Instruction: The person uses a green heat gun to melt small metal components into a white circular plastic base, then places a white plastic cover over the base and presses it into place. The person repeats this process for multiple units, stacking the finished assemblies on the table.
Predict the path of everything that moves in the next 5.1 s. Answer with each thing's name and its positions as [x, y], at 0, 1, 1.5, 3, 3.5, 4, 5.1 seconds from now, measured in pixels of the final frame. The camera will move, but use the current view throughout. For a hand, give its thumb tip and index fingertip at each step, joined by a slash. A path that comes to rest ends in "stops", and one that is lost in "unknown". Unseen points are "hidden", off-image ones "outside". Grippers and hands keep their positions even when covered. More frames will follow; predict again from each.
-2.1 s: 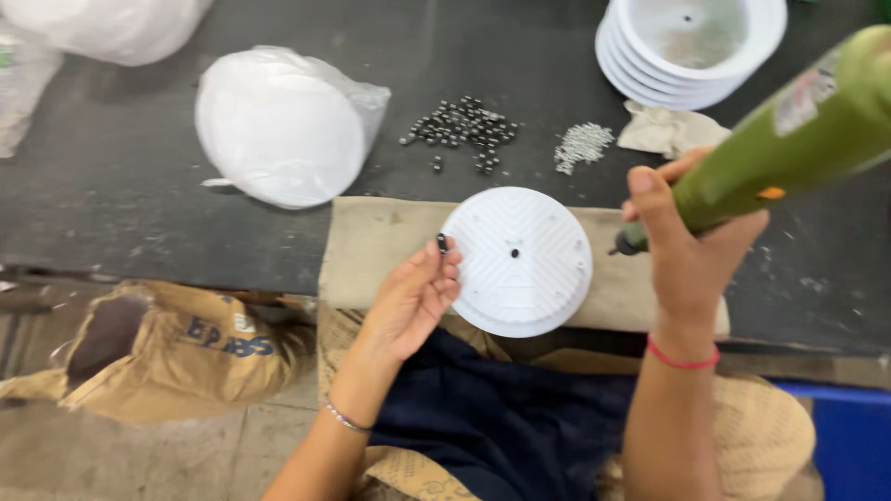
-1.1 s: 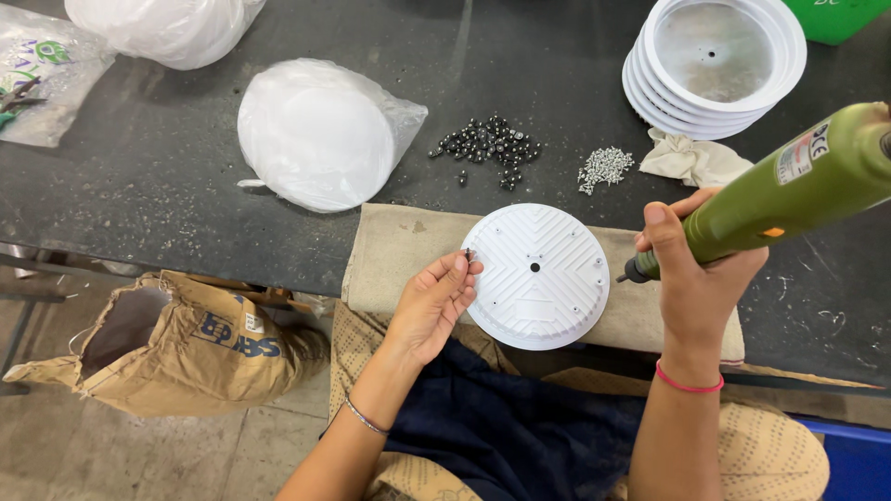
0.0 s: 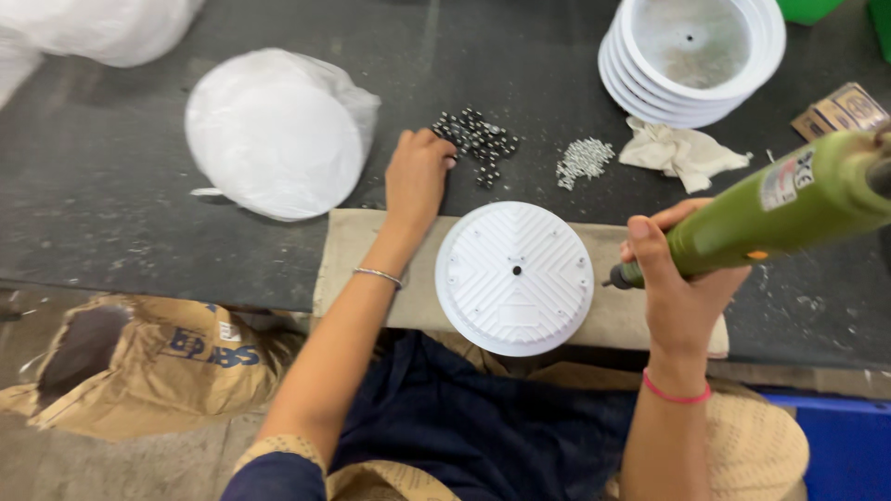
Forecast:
green electric screwdriver: [759, 212] [792, 230] [787, 234] [773, 238] [749, 205] [724, 172] [769, 173]
left hand: [450, 161]/[452, 153] [452, 168]/[450, 162] [515, 263]/[518, 252] [469, 277]/[521, 257] [476, 288]/[523, 257] [520, 283]/[530, 257] [520, 287]/[529, 259]
right hand: [635, 216]/[659, 229] [656, 231]/[685, 236] [661, 236]/[692, 234] [650, 241]/[672, 243] [632, 217]/[645, 225] [638, 192]/[633, 206] [820, 234]/[683, 199]

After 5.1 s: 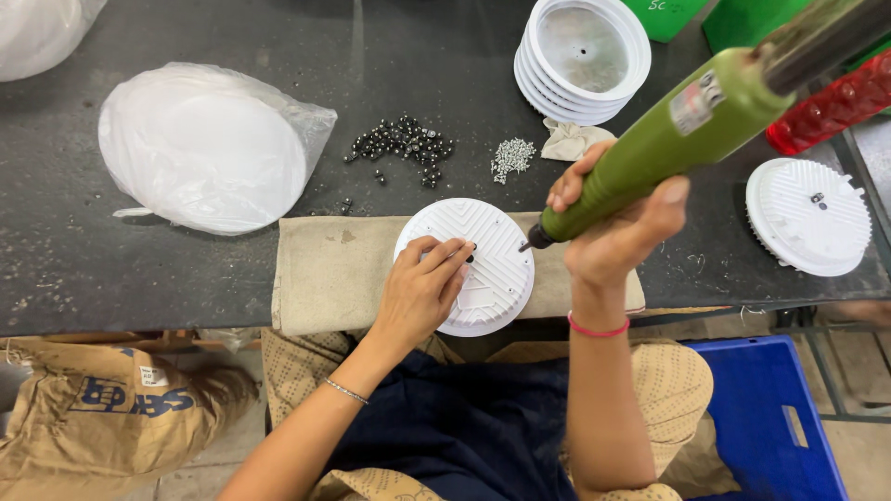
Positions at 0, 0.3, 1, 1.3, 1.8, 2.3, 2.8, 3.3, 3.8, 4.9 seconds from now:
green electric screwdriver: [654, 146] [623, 160] [602, 160] [601, 161] [606, 162] [611, 174] [595, 166] [618, 160] [615, 157] [587, 158]
left hand: [463, 271]/[469, 244] [463, 273]/[470, 244] [459, 275]/[468, 248] [461, 276]/[469, 247] [464, 275]/[470, 247] [466, 279]/[470, 249] [465, 277]/[471, 248] [466, 269]/[445, 217] [475, 277]/[437, 209] [487, 291]/[428, 204]
right hand: [694, 189]/[594, 174] [611, 200]/[555, 176] [530, 162]/[534, 169] [522, 164]/[527, 170] [524, 165]/[529, 175] [525, 170]/[531, 181] [523, 164]/[527, 176] [540, 158]/[542, 174] [536, 159]/[538, 176] [513, 164]/[515, 177]

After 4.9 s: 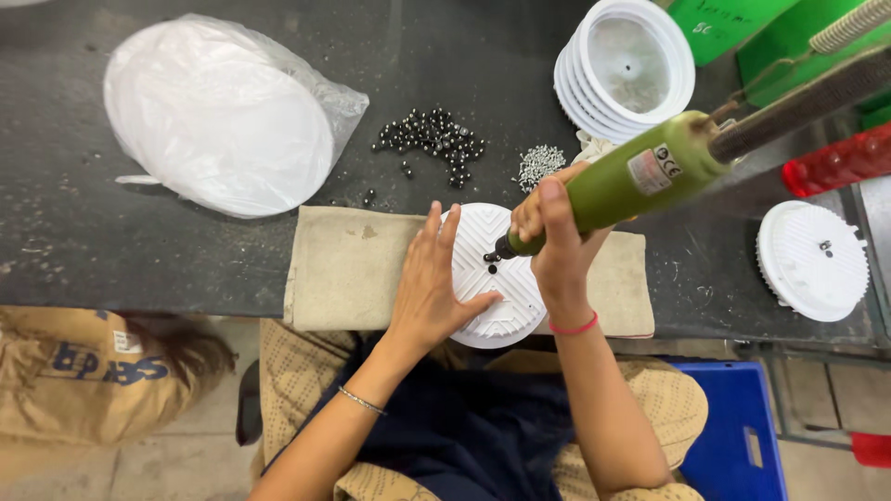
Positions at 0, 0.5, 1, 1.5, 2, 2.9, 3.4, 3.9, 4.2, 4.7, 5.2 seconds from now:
green electric screwdriver: [620, 181] [660, 195] [646, 199] [719, 186] [756, 98] stops
white round ribbed plastic base: [484, 274] [485, 271] [485, 273] [484, 269] [464, 277] [469, 266] [474, 262] [479, 256] stops
small black clip: [490, 257] [490, 257] [490, 257] [490, 257] [471, 259] hidden hidden hidden hidden hidden hidden
left hand: [497, 299]/[449, 206] [494, 294]/[452, 204] [496, 296]/[453, 208] [481, 282]/[436, 209] [428, 341]/[443, 328] [427, 347]/[434, 327] [399, 309]/[426, 301] [386, 252]/[373, 206] [386, 248]/[374, 201] [371, 189]/[365, 181] [389, 166]/[401, 146]
right hand: [554, 183]/[552, 195] [588, 179]/[584, 199] [572, 185]/[572, 201] [698, 228]/[621, 188] [552, 228]/[534, 225] [559, 225]/[537, 228] [561, 226]/[548, 224] [537, 242]/[547, 221] [534, 245]/[547, 223] [563, 233]/[560, 226] [561, 232]/[559, 226]

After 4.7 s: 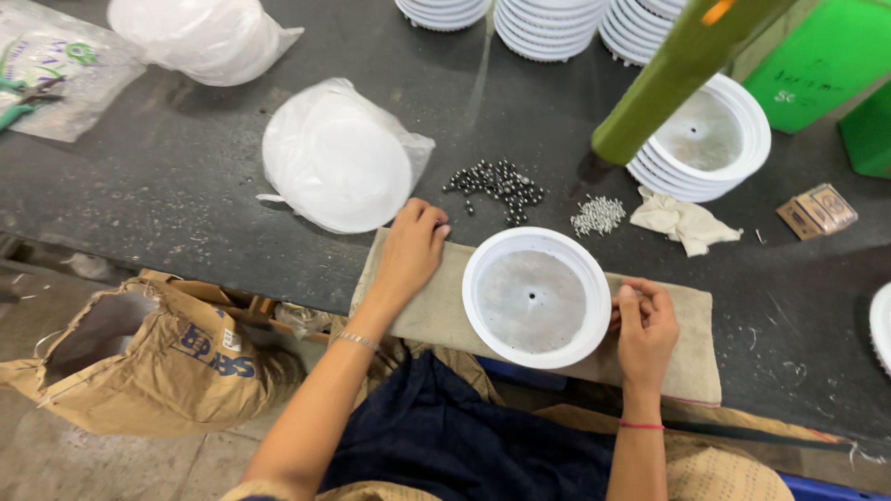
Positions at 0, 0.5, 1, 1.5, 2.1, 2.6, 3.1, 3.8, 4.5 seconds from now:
white round plastic cover: hidden hidden hidden [332, 166] [325, 157] [318, 141] [299, 70] [445, 315] [508, 364]
left hand: [446, 230]/[441, 224] [464, 213]/[476, 197] [388, 189]/[400, 169] [379, 182]/[388, 137] [350, 134]/[363, 112] [313, 102]/[321, 84] [246, 37]/[249, 23] [352, 292]/[357, 277] [435, 344]/[444, 327]
right hand: [628, 291]/[626, 284] [626, 289]/[624, 283] [627, 291]/[626, 285] [622, 294]/[620, 289] [622, 292]/[621, 287] [623, 291]/[623, 287] [624, 292]/[623, 287] [656, 323]/[655, 313] [574, 403]/[580, 382]

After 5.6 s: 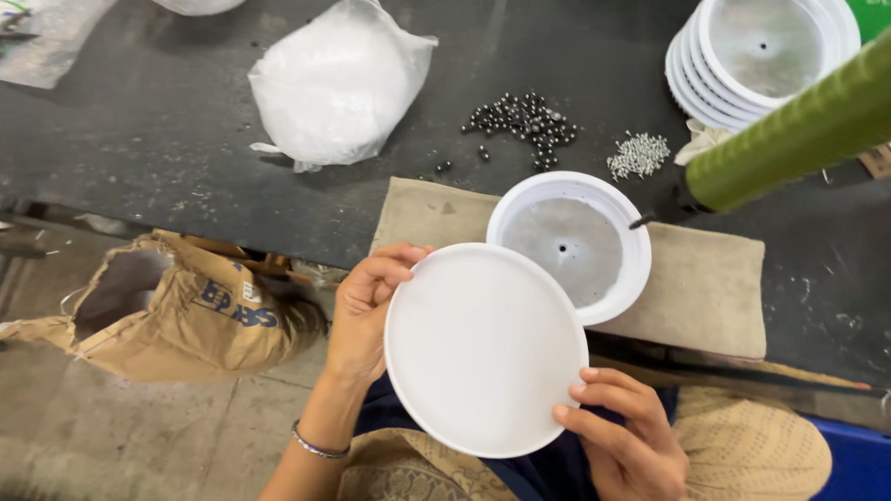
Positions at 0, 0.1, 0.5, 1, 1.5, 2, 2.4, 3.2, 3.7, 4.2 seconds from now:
white round ribbed plastic base: [568, 248] [568, 248] [568, 248] [568, 248] [568, 248] [568, 248] [568, 248] [568, 248] [565, 252] [545, 306]
white round plastic cover: [486, 349] [487, 342] [484, 348] [549, 328] [554, 333] [557, 275] [566, 257] [564, 253] [562, 253] [540, 308]
left hand: [416, 294]/[409, 279] [416, 286]/[406, 264] [419, 286]/[411, 264] [461, 318]/[463, 297] [464, 322]/[468, 304] [494, 252]/[497, 224] [506, 242]/[506, 210] [508, 250]/[517, 232] [515, 209]/[507, 196] [519, 286]/[479, 248]
right hand: [564, 415]/[563, 407] [558, 407]/[557, 400] [564, 409]/[564, 399] [610, 373]/[633, 351] [611, 374]/[634, 352] [630, 316]/[636, 294] [636, 295]/[645, 274] [623, 302]/[631, 282] [621, 304]/[629, 278] [597, 356]/[626, 317]

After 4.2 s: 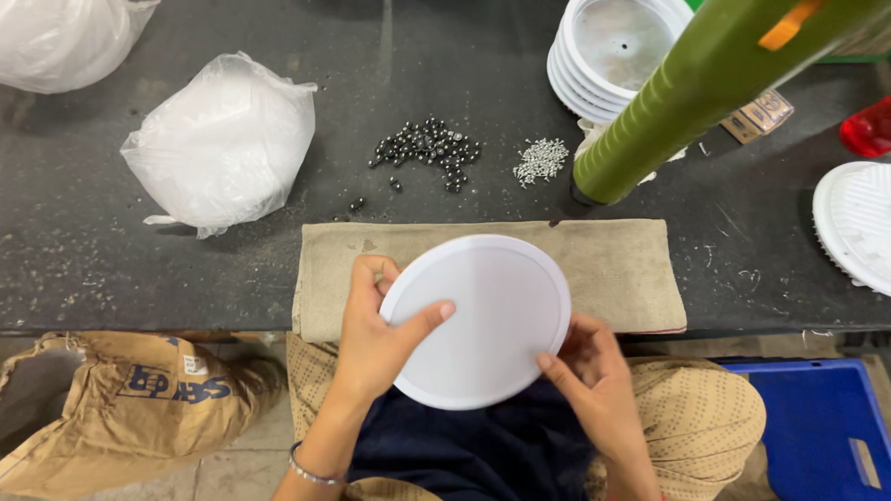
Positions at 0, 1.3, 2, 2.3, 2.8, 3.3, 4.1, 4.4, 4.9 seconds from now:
white round ribbed plastic base: [475, 321] [473, 336] [473, 340] [473, 341] [473, 342] [474, 342] [487, 310] [459, 280] [487, 296]
white round plastic cover: [476, 323] [482, 379] [482, 384] [483, 386] [484, 386] [484, 386] [487, 328] [458, 295] [490, 309]
left hand: [447, 307]/[403, 277] [461, 377]/[467, 353] [452, 378]/[468, 358] [460, 378]/[465, 360] [465, 379]/[465, 360] [460, 378]/[467, 360] [454, 332]/[462, 308] [436, 300]/[425, 271] [455, 321]/[455, 295]
right hand: [541, 356]/[561, 312] [515, 360]/[512, 327] [515, 362]/[512, 330] [517, 364]/[511, 332] [519, 363]/[514, 331] [520, 362]/[514, 333] [509, 323]/[544, 268] [462, 319]/[534, 264] [490, 307]/[522, 278]

